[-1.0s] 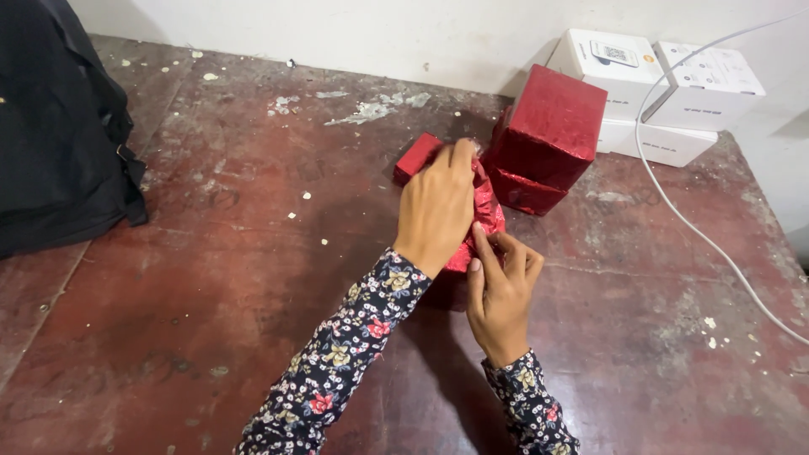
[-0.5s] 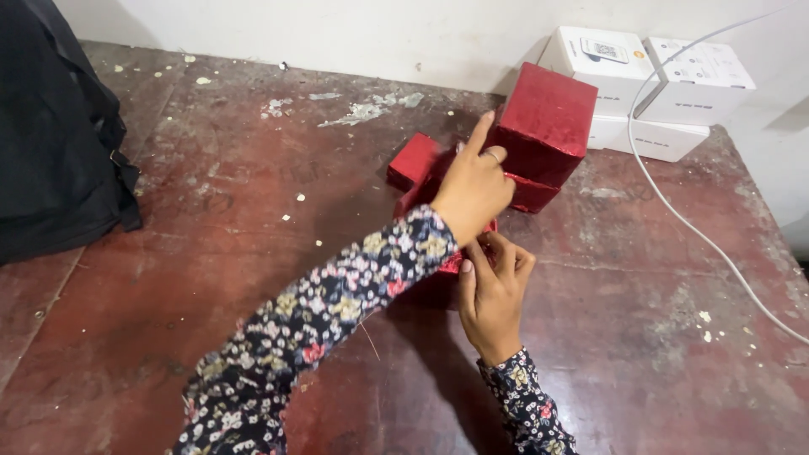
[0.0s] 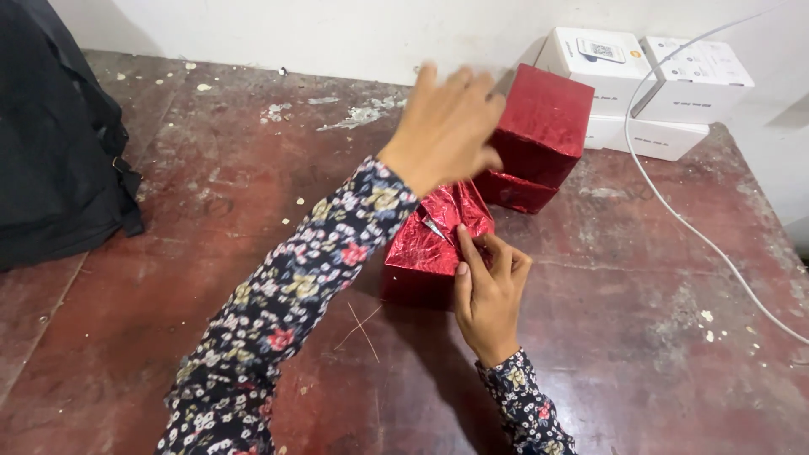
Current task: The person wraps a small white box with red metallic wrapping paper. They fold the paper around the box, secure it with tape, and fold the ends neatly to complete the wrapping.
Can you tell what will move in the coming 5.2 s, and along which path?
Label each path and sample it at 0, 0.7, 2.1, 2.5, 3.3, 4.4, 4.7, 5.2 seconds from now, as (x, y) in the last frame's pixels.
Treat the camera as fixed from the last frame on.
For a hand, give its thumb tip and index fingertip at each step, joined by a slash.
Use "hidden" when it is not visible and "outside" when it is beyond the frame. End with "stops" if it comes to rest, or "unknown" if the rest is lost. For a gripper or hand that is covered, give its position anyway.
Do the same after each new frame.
left hand: (483, 159)/(485, 115) (414, 210)/(382, 183) (461, 140)/(446, 90) (441, 91)/(436, 67) (423, 86)/(428, 78) (419, 234)/(418, 217) (432, 232)/(434, 220) (443, 240)/(439, 233)
right hand: (463, 264)/(461, 230) (456, 260)/(447, 225) (456, 265)/(446, 227) (457, 265)/(446, 227) (456, 264)/(446, 225) (454, 263)/(444, 225) (454, 263)/(445, 229) (457, 259)/(454, 235)

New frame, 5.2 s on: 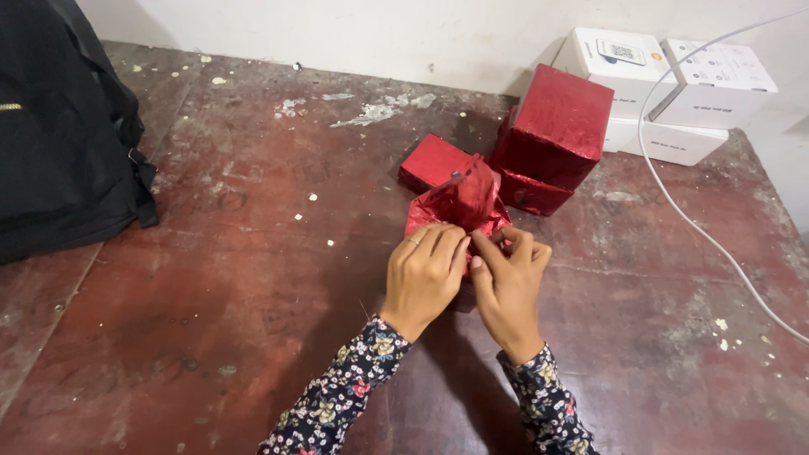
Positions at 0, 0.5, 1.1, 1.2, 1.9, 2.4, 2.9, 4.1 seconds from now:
box partly wrapped in red metallic paper: (460, 238) (459, 238) (459, 238) (458, 238) (459, 237) (456, 235) (458, 239) (459, 258)
left hand: (465, 240)/(461, 233) (475, 257)/(467, 236) (472, 258)/(465, 237) (472, 258)/(465, 236) (470, 257)/(464, 234) (470, 257)/(465, 236) (474, 259)/(465, 234) (441, 237)/(450, 226)
right hand: (477, 259)/(474, 235) (481, 209)/(505, 207) (518, 127)/(518, 105) (500, 168)/(513, 104) (521, 139)/(518, 125) (485, 181)/(515, 142) (479, 210)/(486, 215) (488, 251)/(470, 235)

